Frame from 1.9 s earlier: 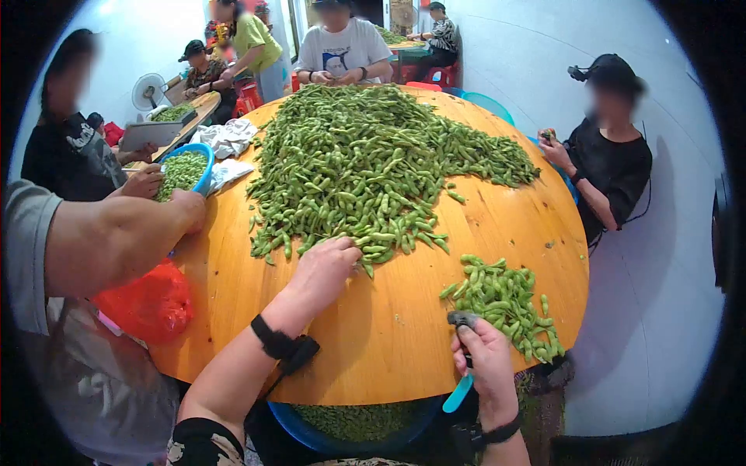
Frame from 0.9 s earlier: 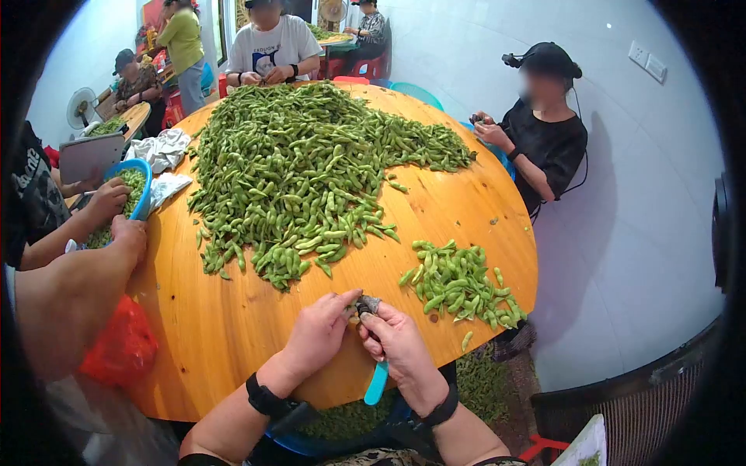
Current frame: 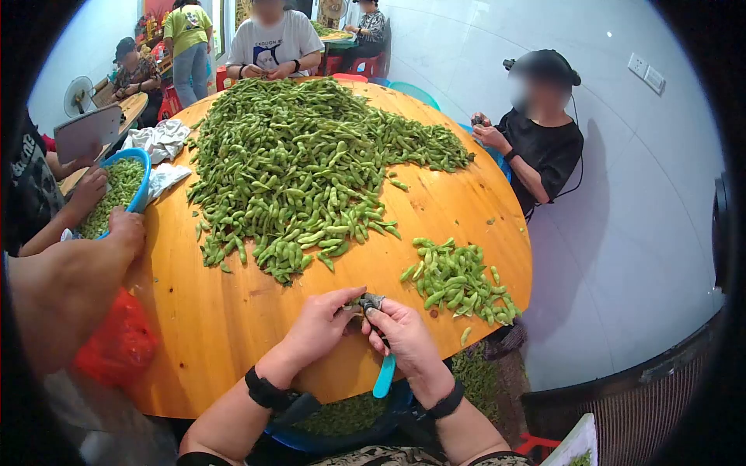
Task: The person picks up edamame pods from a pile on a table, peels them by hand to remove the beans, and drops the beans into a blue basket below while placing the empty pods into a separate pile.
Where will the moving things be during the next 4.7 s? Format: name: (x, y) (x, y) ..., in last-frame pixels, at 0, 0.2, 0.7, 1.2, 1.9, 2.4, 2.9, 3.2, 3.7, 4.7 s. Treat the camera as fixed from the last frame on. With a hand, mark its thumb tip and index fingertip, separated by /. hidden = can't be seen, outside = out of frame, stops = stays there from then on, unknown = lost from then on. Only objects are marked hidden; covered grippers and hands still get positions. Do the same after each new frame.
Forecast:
small knife with turquoise handle: (388, 352) (388, 349) (393, 350) (397, 345) (388, 349) (392, 351) (408, 353) (454, 334) (427, 371) (417, 364)
green edamame pod: (356, 304) (357, 299) (356, 293) (347, 294) (354, 299) (356, 296) (376, 302) hidden hidden hidden
green edamame pod: hidden hidden hidden hidden hidden hidden hidden (353, 313) (378, 319) (382, 315)
left hand: (354, 307)/(365, 289) (353, 307)/(365, 288) (352, 293)/(364, 283) (347, 300)/(353, 279) (349, 308)/(358, 285) (353, 299)/(363, 291) (352, 312)/(366, 301) (339, 318)/(339, 310) (378, 329)/(380, 319) (374, 328)/(378, 310)
right hand: (372, 308)/(365, 313) (371, 306)/(365, 310) (373, 308)/(365, 305) (374, 306)/(364, 305) (365, 308)/(359, 310) (368, 309)/(361, 315) (391, 310)/(381, 301) (450, 291)/(445, 297) (403, 338)/(392, 342) (396, 327)/(388, 333)

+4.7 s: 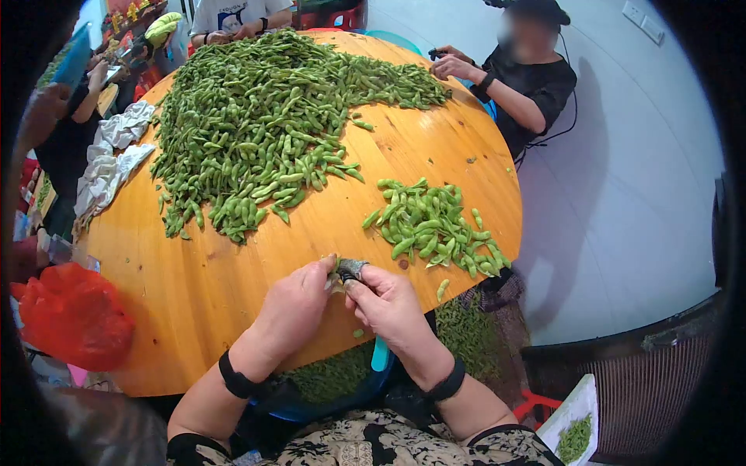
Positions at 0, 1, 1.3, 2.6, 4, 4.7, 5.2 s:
small knife with turquoise handle: (377, 326) (369, 339) (346, 374) (341, 304) (344, 312) (407, 305) (364, 311)
green edamame pod: (336, 269) (349, 342) hidden hidden hidden hidden hidden
green edamame pod: hidden hidden hidden (293, 250) (294, 252) (372, 219) hidden
green edamame pod: hidden hidden hidden hidden hidden (297, 245) (314, 256)
left hand: (327, 285)/(330, 263) (323, 337)/(329, 330) (287, 230)/(289, 217) (293, 261)/(296, 238) (291, 257)/(303, 254) (284, 250)/(294, 234) (313, 267)/(319, 242)
right hand: (349, 282)/(341, 290) (367, 345)/(363, 333) (332, 382)/(332, 373) (309, 262)/(302, 265) (312, 267)/(304, 265) (382, 263)/(369, 260) (332, 271)/(323, 272)

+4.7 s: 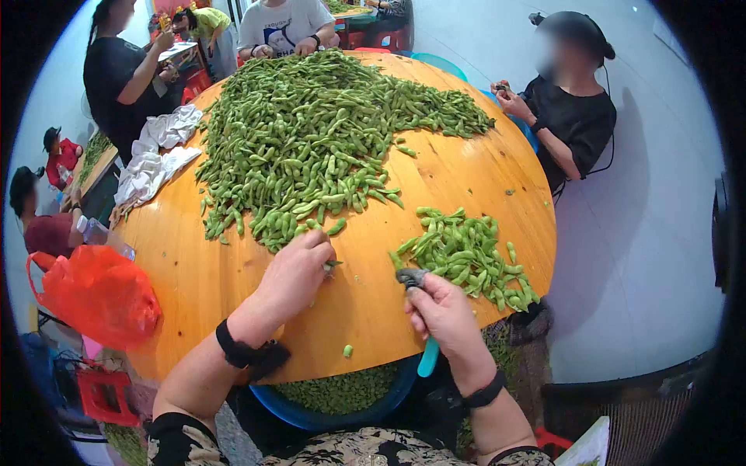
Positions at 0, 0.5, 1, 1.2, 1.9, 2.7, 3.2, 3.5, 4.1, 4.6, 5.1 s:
small knife with turquoise handle: (431, 332) (389, 333) (382, 336) (381, 331) (377, 328) (369, 340) (438, 331) (422, 329) (389, 344) (389, 339) (380, 332)
green edamame pod: (332, 263) (348, 276) (341, 281) (342, 276) (339, 268) (335, 281) hidden hidden hidden hidden hidden
green edamame pod: (337, 227) (337, 227) (337, 227) (337, 227) (337, 227) (337, 227) (339, 223) (349, 247) (351, 286) (350, 285) (346, 273)
left hand: (319, 267)/(330, 252) (345, 286)/(354, 263) (335, 285)/(352, 271) (337, 283)/(346, 263) (328, 262)/(336, 266) (321, 283)/(334, 277) (337, 240)/(329, 235) (344, 251)/(341, 247) (346, 298)/(358, 274) (338, 291)/(354, 275) (330, 275)/(342, 269)
right hand: (412, 289)/(400, 285) (363, 292)/(355, 292) (359, 287)/(349, 286) (358, 284)/(348, 284) (353, 283)/(343, 281) (352, 295)/(343, 289) (428, 287)/(416, 283) (405, 285)/(395, 288) (365, 300)/(358, 305) (364, 290)/(357, 290) (356, 283)/(346, 282)

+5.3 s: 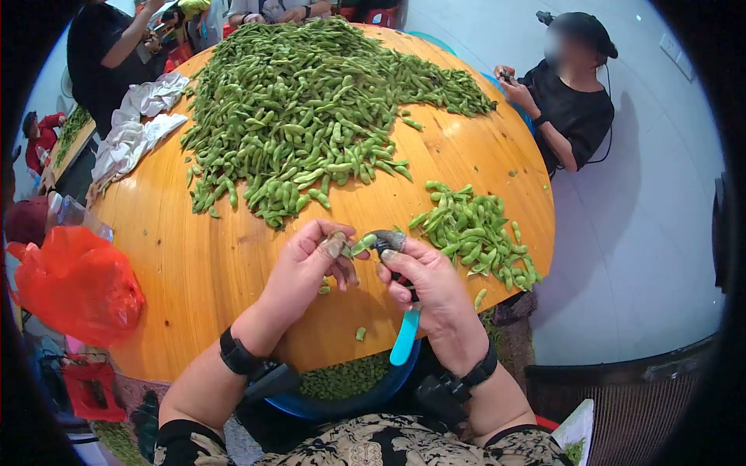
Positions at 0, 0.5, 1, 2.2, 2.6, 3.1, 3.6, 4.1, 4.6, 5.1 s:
small knife with turquoise handle: (414, 306) (404, 310) (412, 302) (403, 319) (394, 320) (417, 313) (453, 309) (423, 310) (400, 323) (383, 323)
green edamame pod: (360, 245) (345, 250) (365, 238) hidden hidden hidden hidden hidden hidden hidden
green edamame pod: hidden hidden hidden (349, 268) (355, 267) (367, 269) (408, 265) hidden hidden hidden
green edamame pod: hidden hidden hidden hidden hidden hidden hidden (340, 213) (357, 252) (358, 252)
left hand: (343, 240)/(354, 237) (344, 255)/(351, 244) (331, 243)/(337, 241) (364, 277)/(360, 271) (351, 270)/(354, 263) (333, 275)/(343, 269) (337, 311)/(346, 291) (321, 222)/(324, 215) (351, 269)/(363, 236) (348, 260)/(356, 239)
right hand: (386, 255)/(374, 252) (374, 258)/(363, 250) (390, 249)/(379, 240) (373, 267)/(376, 275) (371, 265)/(370, 272) (394, 263)/(395, 267) (441, 266)/(431, 259) (401, 269)/(389, 256) (373, 273)/(368, 283) (367, 267)/(359, 263)

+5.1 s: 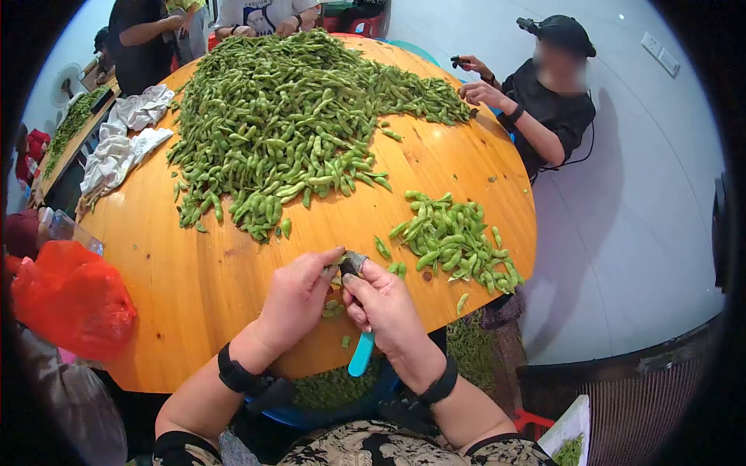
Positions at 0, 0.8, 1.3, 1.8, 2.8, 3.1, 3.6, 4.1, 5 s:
small knife with turquoise handle: (366, 330) (370, 329) (373, 319) (370, 322) (387, 323) (391, 327) (389, 332) (372, 309) (384, 313)
green edamame pod: (339, 262) (327, 267) (324, 258) (320, 255) hidden hidden hidden hidden hidden
green edamame pod: (336, 280) (336, 280) (336, 280) (336, 280) (341, 273) (344, 282) (337, 287) (342, 282) (351, 270)
left hand: (330, 270)/(337, 250) (316, 265)/(323, 266) (314, 270)/(324, 264) (318, 260)/(322, 260) (329, 270)/(333, 260) (332, 283)/(337, 267) (330, 277)/(340, 278) (324, 276)/(340, 262) (330, 279)/(347, 258)
right hand: (349, 276)/(341, 273) (343, 280)/(332, 275) (346, 270)/(336, 263) (341, 272)/(330, 264) (358, 287)/(350, 287) (356, 295)/(345, 289) (357, 294)/(348, 298) (348, 297)/(360, 292) (355, 279)/(358, 277)

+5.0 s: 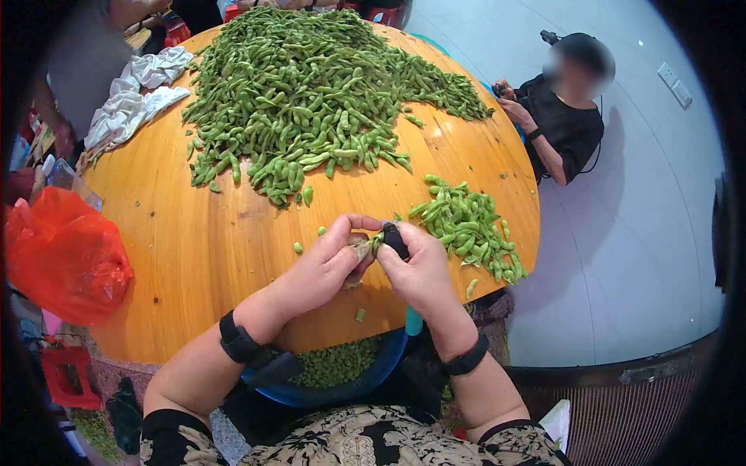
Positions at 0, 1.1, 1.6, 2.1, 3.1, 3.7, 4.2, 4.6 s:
small knife with turquoise handle: (408, 287) (396, 286) (410, 284) (430, 287) (425, 278) (423, 283) (413, 291) (427, 292)
green edamame pod: hidden hidden hidden (366, 254) (376, 216) (374, 217) (380, 224) (386, 225)
left hand: (359, 247)/(377, 228) (344, 242)/(367, 229) (359, 256)/(381, 240) (323, 259)/(318, 239) (367, 219)/(375, 211) (367, 220)/(376, 212) (367, 225)/(378, 215) (386, 235)/(393, 221)
right hand: (382, 250)/(384, 249) (371, 248)/(365, 252) (385, 243)/(384, 243) (405, 254)/(394, 245) (394, 238)/(391, 247) (401, 239)/(388, 233) (393, 244)/(384, 235) (405, 243)/(393, 237)

